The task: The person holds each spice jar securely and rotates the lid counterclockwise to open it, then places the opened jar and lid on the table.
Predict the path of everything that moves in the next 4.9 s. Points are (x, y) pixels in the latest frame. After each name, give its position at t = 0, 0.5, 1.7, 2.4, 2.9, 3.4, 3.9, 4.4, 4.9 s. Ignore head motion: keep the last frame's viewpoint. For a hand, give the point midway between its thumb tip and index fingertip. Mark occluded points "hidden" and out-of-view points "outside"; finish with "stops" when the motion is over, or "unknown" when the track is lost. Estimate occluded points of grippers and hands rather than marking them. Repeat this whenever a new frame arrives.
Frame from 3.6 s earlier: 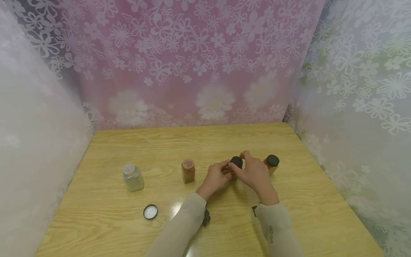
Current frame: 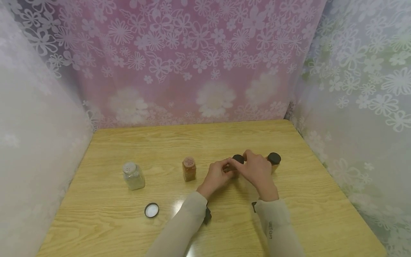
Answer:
black jar lid with white liner: (238, 159) (238, 159) (238, 160) (238, 160) (240, 161) (244, 169) (243, 185) (241, 192) (242, 193)
right hand: (241, 159) (239, 153) (236, 156) (239, 158) (241, 160) (246, 167) (246, 184) (246, 192) (246, 192)

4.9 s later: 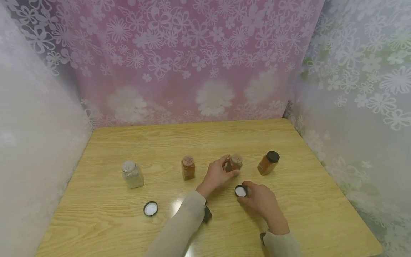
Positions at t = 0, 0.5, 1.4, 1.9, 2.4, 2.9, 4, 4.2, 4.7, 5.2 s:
left hand: (238, 160) (267, 150) (274, 161) stops
right hand: (244, 190) (286, 147) (277, 154) (278, 153) (276, 156) stops

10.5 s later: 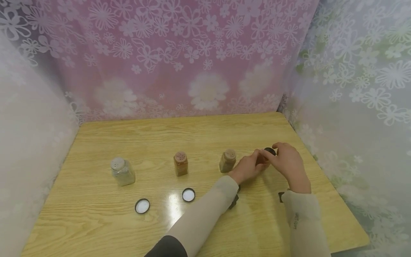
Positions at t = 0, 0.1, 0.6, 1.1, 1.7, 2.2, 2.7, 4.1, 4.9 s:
black jar lid with white liner: (270, 152) (270, 152) (270, 152) (271, 153) (271, 152) (272, 152) (271, 152) (271, 153) (279, 157)
right hand: (270, 149) (270, 150) (269, 147) (270, 150) (272, 151) (272, 152) (270, 149) (271, 153) (277, 157)

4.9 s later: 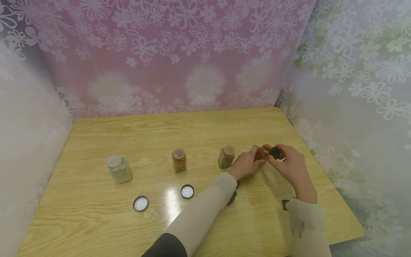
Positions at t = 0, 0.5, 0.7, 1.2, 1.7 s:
black jar lid with white liner: (275, 153) (278, 171) (278, 176) (277, 178) (275, 179)
right hand: (274, 153) (280, 170) (280, 175) (279, 177) (278, 179)

